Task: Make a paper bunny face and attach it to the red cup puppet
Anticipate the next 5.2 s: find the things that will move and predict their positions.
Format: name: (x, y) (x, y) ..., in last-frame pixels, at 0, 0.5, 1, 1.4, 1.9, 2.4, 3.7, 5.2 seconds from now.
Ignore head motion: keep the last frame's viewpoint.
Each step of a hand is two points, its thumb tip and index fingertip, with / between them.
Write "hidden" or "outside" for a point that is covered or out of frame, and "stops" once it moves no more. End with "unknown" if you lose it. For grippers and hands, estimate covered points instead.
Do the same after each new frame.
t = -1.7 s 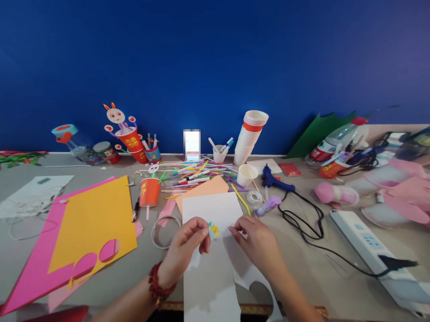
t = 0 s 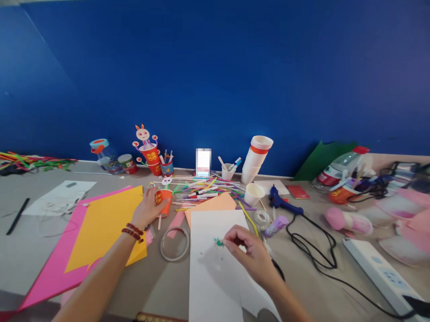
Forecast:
red cup bunny puppet with green straw arms: (163, 200) (183, 223) (206, 246) (208, 238) (215, 259) (211, 264) stops
small round paper paw with green print: (220, 243) (221, 257) (217, 252) (217, 251) (220, 239) (210, 228) (208, 227) (206, 225)
left hand: (167, 198)/(159, 187) (191, 231)/(163, 200) (216, 256)/(187, 225) (193, 236)/(198, 222) (201, 232)/(206, 234) (206, 235)/(209, 233) (206, 235)/(211, 236) (205, 235)/(208, 237)
right hand: (225, 239)/(227, 248) (228, 250)/(230, 257) (225, 247)/(224, 256) (223, 246)/(222, 252) (229, 237)/(226, 241) (217, 221)/(217, 227) (211, 219)/(212, 223) (211, 225)/(212, 222)

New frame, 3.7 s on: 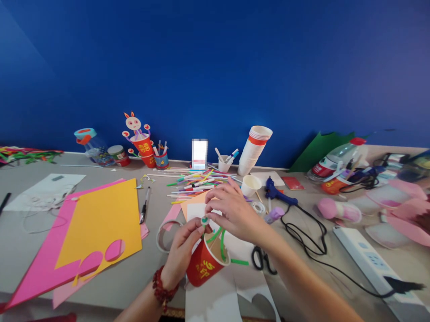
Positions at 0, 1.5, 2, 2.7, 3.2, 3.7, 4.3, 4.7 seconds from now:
small round paper paw with green print: (204, 220) (203, 218) (203, 222) (203, 225) (206, 238) (206, 242) (207, 240) (206, 234)
left hand: (203, 227)/(207, 229) (201, 228)/(204, 230) (201, 228)/(205, 230) (200, 229)/(205, 230) (201, 236)/(211, 235) stops
right hand: (208, 212)/(209, 217) (208, 218)/(209, 215) (208, 221)/(210, 218) (208, 225)/(209, 225) (219, 227)/(213, 236) (221, 230)/(215, 241) (217, 232)/(214, 238) (215, 230)/(212, 234)

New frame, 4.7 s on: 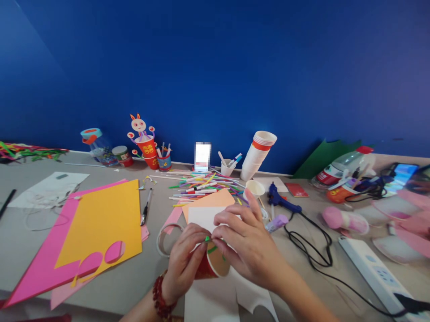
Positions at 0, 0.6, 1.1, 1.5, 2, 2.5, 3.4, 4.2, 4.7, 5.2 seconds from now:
red cup bunny puppet with green straw arms: (212, 262) (213, 266) (213, 266) (213, 267) (213, 266) (204, 253) (217, 251) stops
small round paper paw with green print: (208, 240) (211, 237) (211, 237) (210, 236) (208, 236) (188, 224) (203, 228) stops
left hand: (204, 245)/(215, 243) (206, 242)/(216, 237) (206, 243)/(216, 236) (206, 242)/(216, 239) (208, 241)/(212, 244) (189, 228)/(196, 227) (202, 233)/(204, 227) (202, 238)/(205, 231) (201, 236)/(206, 232) (201, 236)/(202, 226)
right hand: (217, 236)/(215, 241) (219, 230)/(220, 238) (215, 228)/(220, 234) (212, 228)/(218, 233) (212, 227)/(215, 230) (251, 234)/(243, 217) (211, 262)/(211, 232) unknown

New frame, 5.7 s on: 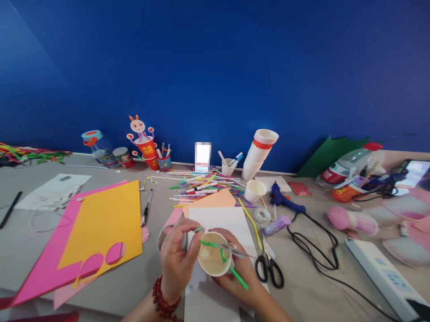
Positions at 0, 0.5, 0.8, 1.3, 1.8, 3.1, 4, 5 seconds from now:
red cup bunny puppet with green straw arms: (214, 254) (214, 254) (216, 249) (197, 244) (174, 246) (169, 240) (169, 240) (167, 196)
small round paper paw with green print: (199, 230) (199, 229) (203, 223) (184, 213) (164, 215) (161, 222) (161, 222) hidden
small round paper paw with green print: hidden hidden hidden hidden (214, 238) (221, 255) (224, 251) (224, 249)
left hand: (197, 234)/(198, 230) (199, 232)/(198, 229) (202, 241)/(199, 227) (193, 245)/(191, 222) (172, 235)/(164, 217) (218, 252)/(216, 260) (196, 271)/(203, 270) (172, 205)/(163, 180)
right hand: (214, 270)/(213, 235) (212, 269)/(210, 236) (211, 266)/(215, 237) (216, 256)/(222, 218) (222, 245)/(215, 239) (232, 262)/(224, 269) (227, 256)/(222, 252) (179, 255)/(178, 256)

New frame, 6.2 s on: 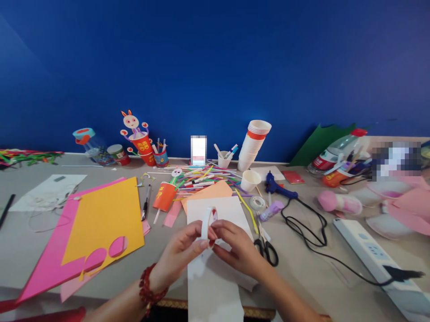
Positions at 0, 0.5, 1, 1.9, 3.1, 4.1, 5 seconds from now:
thin roll of double-sided tape: (209, 227) (205, 220) (207, 220) (213, 231) (210, 218) stops
left hand: (207, 239)/(213, 241) (211, 241)/(215, 240) (213, 240)/(217, 236) (214, 242)/(210, 250) (209, 236)/(216, 233) (209, 237)/(220, 230) (209, 236)/(220, 233)
right hand: (214, 245)/(210, 243) (223, 237)/(218, 231) (224, 234)/(223, 224) (227, 239)/(216, 234) (226, 244)/(223, 231) (225, 231)/(222, 234) (223, 236)/(221, 239)

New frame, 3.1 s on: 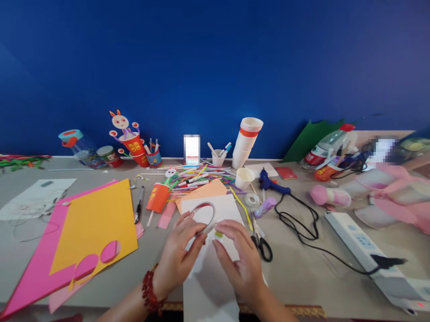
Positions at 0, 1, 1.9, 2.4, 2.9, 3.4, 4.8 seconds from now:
thin roll of double-sided tape: (203, 218) (201, 219) (202, 222) (182, 214) (183, 230) stops
left hand: (203, 236)/(210, 232) (203, 237)/(214, 229) (202, 236)/(214, 232) (182, 228)/(189, 221) (195, 248)/(201, 240) (205, 246)/(212, 242) (212, 230)/(217, 235)
right hand: (220, 243)/(216, 231) (218, 230)/(216, 233) (216, 236)/(214, 238) (234, 232)/(231, 230) (230, 239)/(215, 219) (229, 239)/(213, 216) (222, 231)/(222, 236)

